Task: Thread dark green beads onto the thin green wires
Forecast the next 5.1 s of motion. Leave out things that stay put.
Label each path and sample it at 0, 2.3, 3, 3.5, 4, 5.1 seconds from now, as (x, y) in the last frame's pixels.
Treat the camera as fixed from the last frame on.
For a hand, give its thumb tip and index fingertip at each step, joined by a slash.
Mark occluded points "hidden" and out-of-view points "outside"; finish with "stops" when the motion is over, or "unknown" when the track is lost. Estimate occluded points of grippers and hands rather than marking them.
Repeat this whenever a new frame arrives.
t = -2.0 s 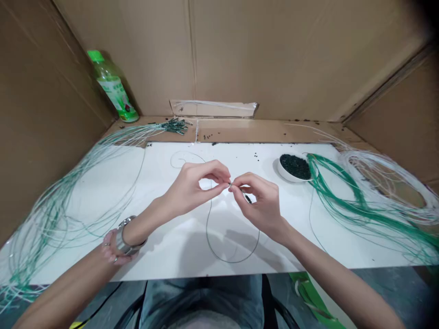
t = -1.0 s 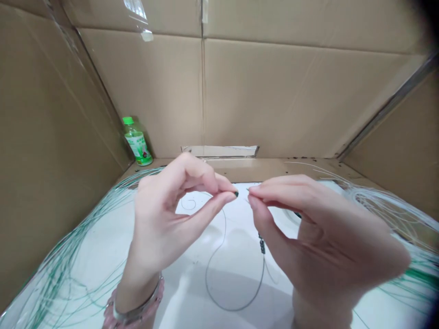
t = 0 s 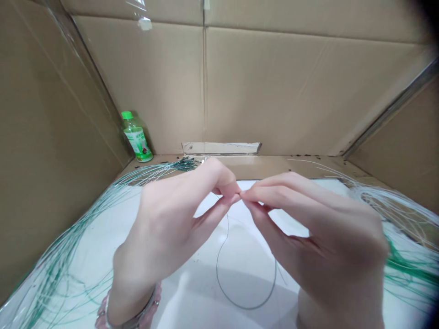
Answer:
thin green wire with threaded beads: (244, 308) (415, 325) (344, 322) (332, 311) (331, 310) hidden
dark green bead: hidden hidden (313, 209) (310, 206) hidden (303, 206)
right hand: (256, 201)/(253, 211) (373, 185)/(385, 195) (319, 211)/(334, 226) (319, 209)/(322, 223) (319, 214)/(321, 226) (304, 217)/(327, 228)

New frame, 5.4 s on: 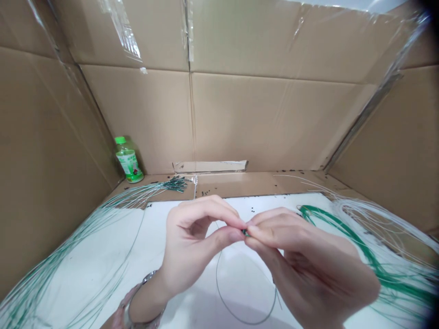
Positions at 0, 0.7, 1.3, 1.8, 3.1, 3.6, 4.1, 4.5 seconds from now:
thin green wire with threaded beads: (247, 323) (236, 319) (239, 315) (241, 307) (317, 284) (346, 295) (329, 301) (288, 316)
dark green bead: (245, 232) (238, 221) (243, 220) (240, 218) hidden hidden hidden hidden
left hand: (245, 232)/(252, 232) (235, 217)/(243, 222) (236, 219)/(243, 220) (233, 220)/(239, 222) unknown
right hand: (246, 235)/(252, 251) (251, 226)/(251, 233) (256, 228)/(249, 238) (250, 223)/(253, 224) (316, 198)/(315, 203) (331, 198)/(332, 204) (314, 203)/(311, 207) (274, 217)/(273, 228)

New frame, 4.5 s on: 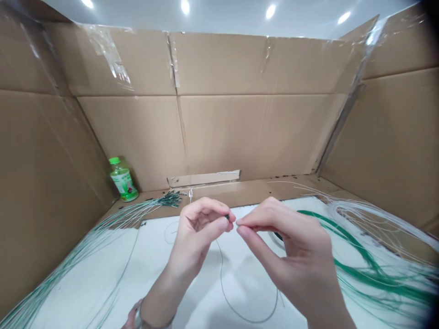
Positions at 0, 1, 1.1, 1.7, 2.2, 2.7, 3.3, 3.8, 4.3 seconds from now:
thin green wire with threaded beads: (248, 321) (218, 302) (218, 301) (217, 300) (213, 300) (195, 304) (221, 311) (218, 313) (227, 304)
left hand: (231, 221)/(227, 216) (229, 228)/(228, 223) (230, 226)/(228, 221) (229, 228)/(233, 225) (230, 220)/(231, 225) (222, 222)/(225, 226) (222, 222)/(227, 224) (222, 225)/(227, 226) (222, 228)/(229, 227)
right hand: (244, 226)/(241, 237) (240, 225)/(235, 237) (241, 226)/(235, 237) (238, 225)/(237, 239) (236, 226)/(234, 240) (241, 223)/(233, 233) stops

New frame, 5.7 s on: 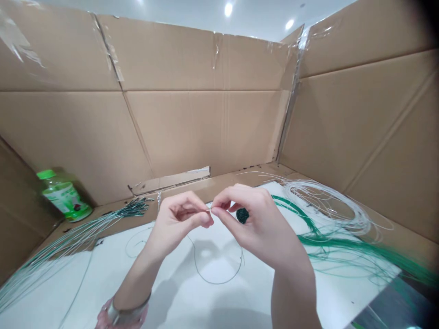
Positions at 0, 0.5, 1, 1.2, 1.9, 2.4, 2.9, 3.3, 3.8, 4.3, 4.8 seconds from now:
thin green wire with threaded beads: (216, 283) (233, 273) (220, 289) (184, 319) (108, 310) (120, 311) (129, 313) (118, 322) outside outside (132, 324)
dark green bead: hidden hidden hidden hidden (143, 244) (149, 242) (158, 245) (152, 245) (153, 236) (157, 236) (163, 233)
right hand: (218, 210)/(215, 221) (232, 205)/(230, 212) (223, 206)/(220, 211) (200, 218)/(195, 227) (173, 240)/(150, 254) (175, 240)/(158, 254) (174, 241)/(154, 253) (171, 240)/(156, 257) (169, 232)/(153, 248) (176, 234)/(160, 254) (181, 231)/(164, 243)

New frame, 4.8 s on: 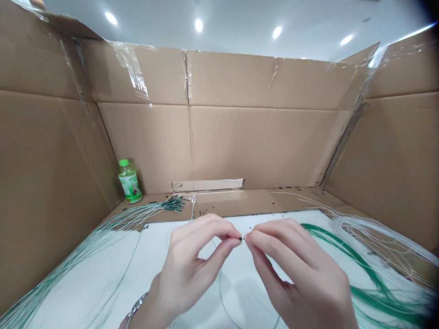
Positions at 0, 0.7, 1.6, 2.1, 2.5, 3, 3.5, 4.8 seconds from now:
thin green wire with threaded beads: (228, 315) (233, 319) (287, 310) (306, 294) (303, 298) outside (246, 319) (249, 323)
dark green bead: hidden hidden hidden hidden hidden (238, 225) (246, 234) (247, 235)
left hand: (233, 239)/(240, 242) (237, 239)/(246, 245) (275, 220)/(276, 226) unknown
right hand: (257, 242)/(248, 248) (258, 242)/(255, 253) (288, 221)/(285, 229) (311, 212)/(309, 218) (308, 213)/(305, 217) (255, 245)/(257, 247) (252, 240)/(253, 243) (252, 237)/(257, 245)

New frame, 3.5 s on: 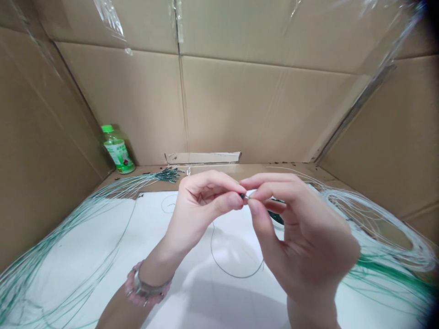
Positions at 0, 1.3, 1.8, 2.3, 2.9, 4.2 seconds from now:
thin green wire with threaded beads: (237, 277) (240, 281) (237, 282) (231, 289) (239, 280) (230, 277)
dark green bead: (243, 196) (244, 197) (241, 193) (238, 197) (240, 190) (236, 203)
left hand: (243, 199)/(245, 194) (242, 199)/(250, 195) (239, 197)/(245, 191) (228, 196)/(235, 197) (242, 191)/(243, 195) (231, 205)/(234, 205)
right hand: (249, 203)/(250, 205) (249, 200)/(255, 207) (250, 199)/(250, 205) (251, 205)/(248, 201) (250, 207)/(282, 184) (253, 211)/(252, 203)

